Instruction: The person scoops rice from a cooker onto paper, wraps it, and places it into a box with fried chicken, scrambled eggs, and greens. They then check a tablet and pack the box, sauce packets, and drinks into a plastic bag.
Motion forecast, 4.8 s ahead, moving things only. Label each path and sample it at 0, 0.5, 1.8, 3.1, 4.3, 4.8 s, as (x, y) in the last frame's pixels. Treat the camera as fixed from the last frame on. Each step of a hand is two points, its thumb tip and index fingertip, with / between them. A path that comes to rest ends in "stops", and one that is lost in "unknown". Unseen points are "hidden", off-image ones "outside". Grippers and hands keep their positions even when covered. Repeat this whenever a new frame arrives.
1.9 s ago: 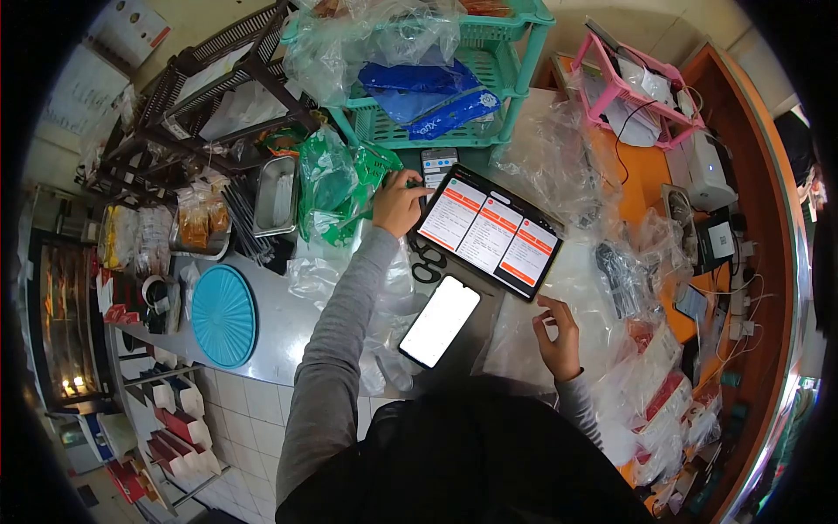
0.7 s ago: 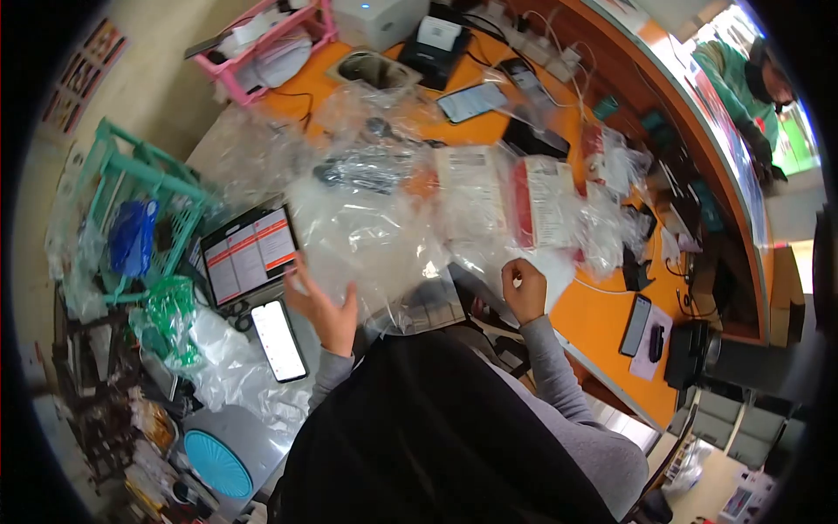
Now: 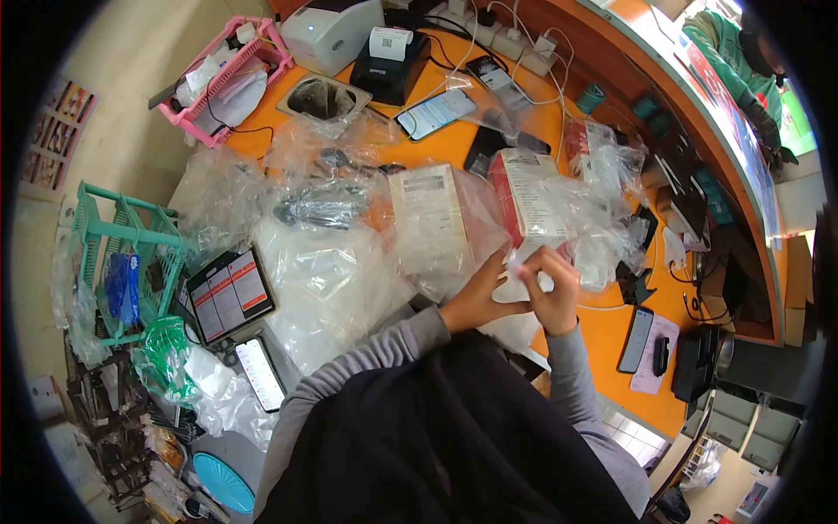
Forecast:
black tablet: (229, 296) (229, 296) (247, 273) (258, 265) stops
large clear plastic bag: (521, 282) (551, 253) (272, 452) (251, 461) outside outside
left hand: (521, 295)/(514, 261) (505, 267)/(509, 254) (267, 469)/(260, 458) (246, 489)/(254, 493) outside outside
right hand: (519, 267)/(530, 269) (518, 259)/(509, 225) (211, 249)/(217, 246) (196, 308)/(190, 309) outside outside

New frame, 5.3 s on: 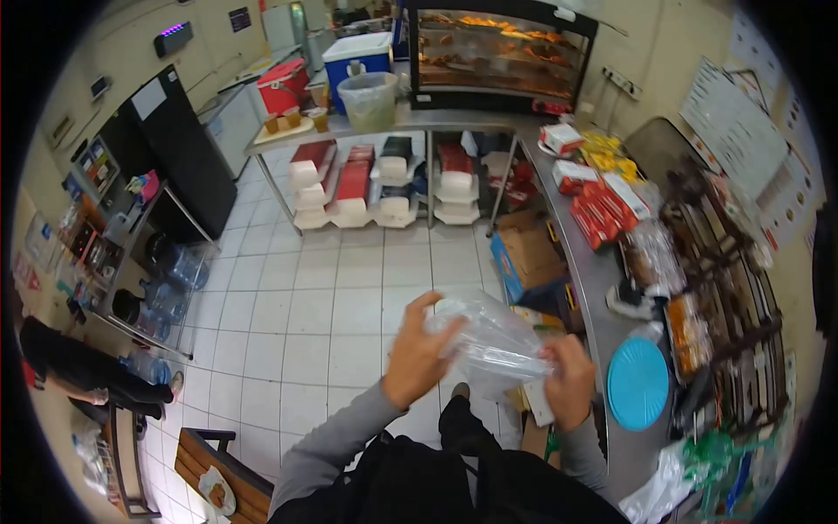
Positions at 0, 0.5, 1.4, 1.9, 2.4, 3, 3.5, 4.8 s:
large clear plastic bag: (487, 343) (553, 165) (579, 157) (570, 166) (575, 170) (561, 166) (548, 129) (554, 128)
red meal box with receipt: (623, 198) (623, 198) (621, 181) (685, 286) (651, 389) stops
red meal box with rooster logo: (605, 210) (605, 210) (605, 210) (605, 210) (605, 210) (618, 159) (537, 178) (554, 146)
red meal box with rooster logo: (591, 224) (591, 224) (591, 224) (591, 224) (591, 224) (591, 224) (591, 224) (584, 152)
left hand: (461, 339)/(457, 327) (468, 155)/(471, 146) (563, 139)/(569, 132) (558, 146)/(552, 143) (559, 149)/(559, 148) (560, 141)/(564, 148) (532, 103)/(536, 110) (544, 114)/(554, 122)
right hand: (554, 360)/(554, 352) (626, 185)/(631, 188) (613, 172)/(620, 153) (681, 270)/(713, 261) (659, 255)/(685, 249) (613, 145)/(627, 159) (534, 179)/(535, 152) (577, 137)/(599, 156)

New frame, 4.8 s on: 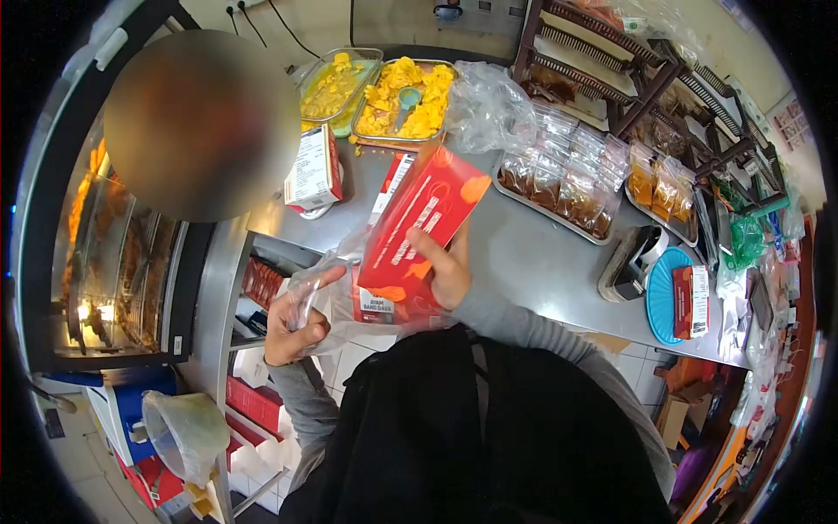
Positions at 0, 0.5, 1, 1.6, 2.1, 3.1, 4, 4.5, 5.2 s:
large clear plastic bag: (354, 295) (412, 271) (525, 244) (544, 259) (530, 241) (562, 254) (562, 254) (562, 254) (514, 291)
red meal box with receipt: (691, 301) (691, 301) (691, 301) (706, 290) (547, 232) (549, 249) stops
red meal box with rooster logo: (390, 304) (406, 296) hidden hidden hidden hidden hidden hidden hidden
red meal box with rooster logo: (422, 225) (454, 276) (532, 263) (515, 270) stops
clear disposable plastic glove: hidden hidden hidden (749, 306) (749, 306) (750, 308) (745, 277) (797, 239) hidden
left hand: (324, 328)/(326, 268) (306, 314)/(303, 221) (493, 204)/(488, 175) (507, 221)/(494, 198) (499, 223)/(483, 168) (738, 294)/(737, 288) (731, 282)/(731, 277) (558, 216)/(517, 212) (471, 231)/(455, 233)
right hand: (404, 252)/(439, 189) (496, 310)/(422, 261) (578, 316)/(572, 262) (703, 292)/(729, 261) (552, 289)/(576, 203) (734, 309)/(733, 313) (722, 290)/(731, 273) (760, 252)/(767, 238) (583, 301)/(550, 281)

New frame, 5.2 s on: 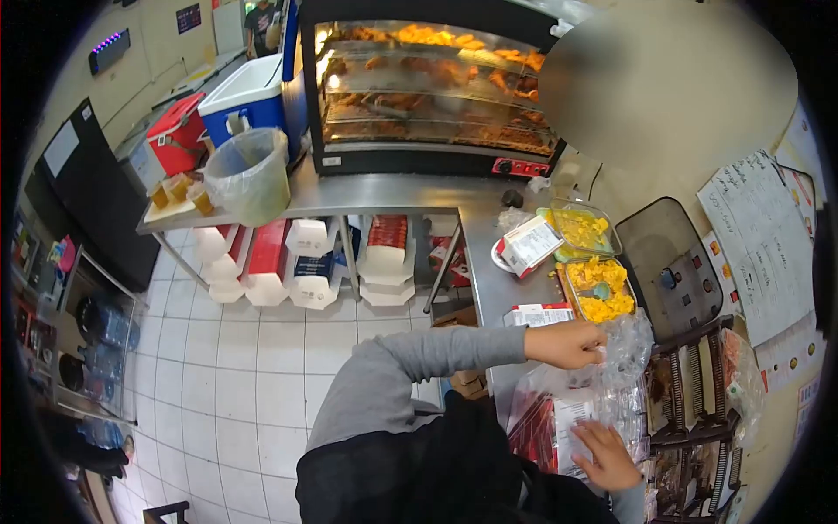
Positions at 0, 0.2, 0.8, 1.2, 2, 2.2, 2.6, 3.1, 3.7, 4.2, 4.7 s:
large clear plastic bag: (557, 417) (553, 418) (539, 435) (533, 452) (654, 485) (651, 459) (608, 453) (574, 427) (562, 417) (562, 428) (558, 426)
red meal box with receipt: (574, 432) (574, 432) (525, 440) (528, 465) (672, 400) (652, 431) (587, 435) (569, 425) stops
red meal box with rooster logo: hidden hidden hidden hidden (652, 471) (638, 459) hidden hidden hidden hidden hidden
red meal box with rooster logo: (534, 432) (534, 432) hidden hidden (563, 463) (560, 407) hidden hidden hidden hidden hidden
left hand: (600, 360)/(590, 354) (591, 361)/(590, 350) (529, 445)/(585, 420) (542, 469)/(553, 478) (729, 341)/(710, 358) (721, 429)/(713, 419) (613, 422)/(620, 410) (576, 432)/(581, 416) (585, 413)/(585, 410) (586, 412)/(598, 412) (582, 415)/(587, 413)
right hand: (574, 462)/(574, 434) (588, 500)/(596, 475) (571, 425)/(583, 417) (564, 442)/(573, 415) (631, 495)/outside (595, 472)/(599, 452) outside outside (600, 447)/(604, 444) (575, 429)/(600, 431) (586, 430)/(592, 425)

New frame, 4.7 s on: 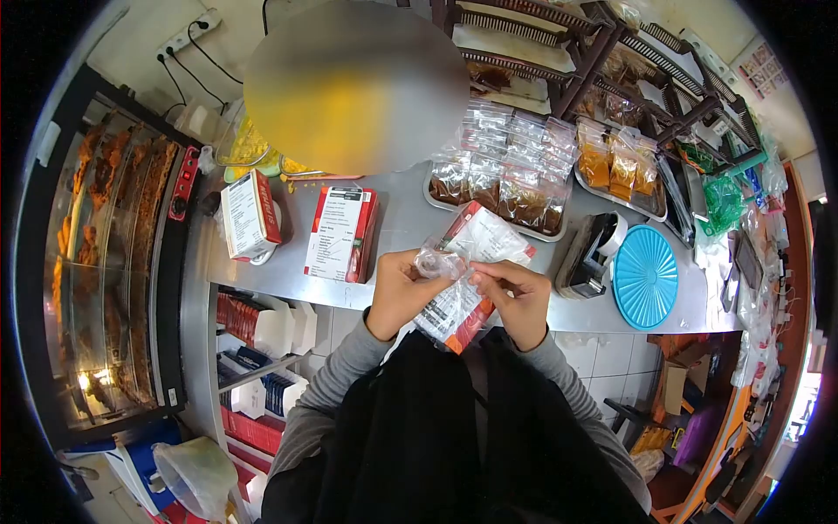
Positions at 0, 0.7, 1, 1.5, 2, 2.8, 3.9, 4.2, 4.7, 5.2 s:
large clear plastic bag: (465, 275) (459, 278) (448, 278) (446, 274) (454, 277) hidden hidden (488, 268) stops
red meal box with receipt: (469, 272) (469, 272) (469, 272) (469, 272) (489, 276) hidden hidden hidden hidden hidden
left hand: (454, 276)/(455, 261) (458, 279)/(458, 265) (450, 277)/(453, 263) (438, 282)/(441, 267) (448, 296)/(431, 272) (701, 359)/(705, 353) (748, 359)/(746, 359) (751, 361)/(749, 361) (755, 359)/(763, 350) (767, 358)/(770, 352)
right hand: (478, 277)/(477, 263) (473, 282)/(477, 269) (474, 277)/(481, 268) (495, 276)/(499, 265) (529, 271)/(531, 263) (714, 363)/(720, 358) (761, 366)/(761, 367) (758, 365)/(762, 359) (762, 346)/(762, 347) (805, 369)/(804, 368)

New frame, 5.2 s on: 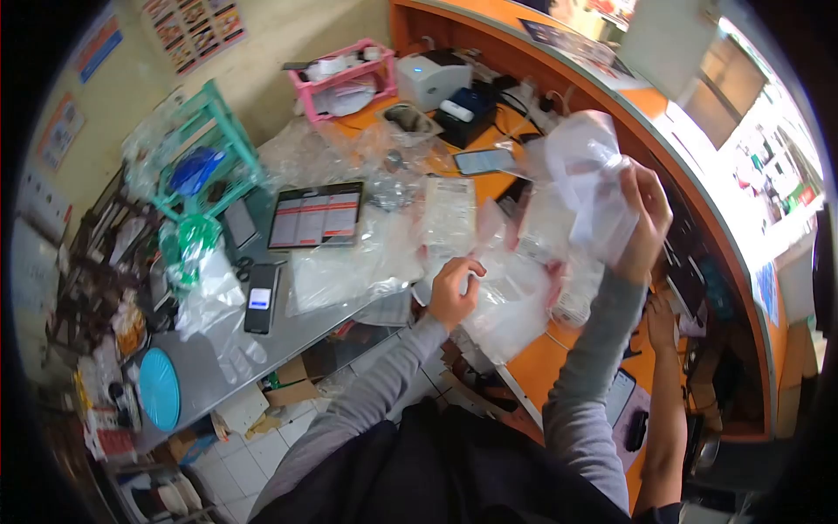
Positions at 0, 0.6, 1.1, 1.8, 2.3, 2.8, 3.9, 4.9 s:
clear plastic bag: (589, 183) (195, 504) hidden hidden hidden hidden hidden hidden
left hand: (478, 287)/(485, 263) (235, 483)/(240, 491) outside unknown
right hand: (618, 183)/(611, 184) (246, 496)/(250, 483) outside unknown

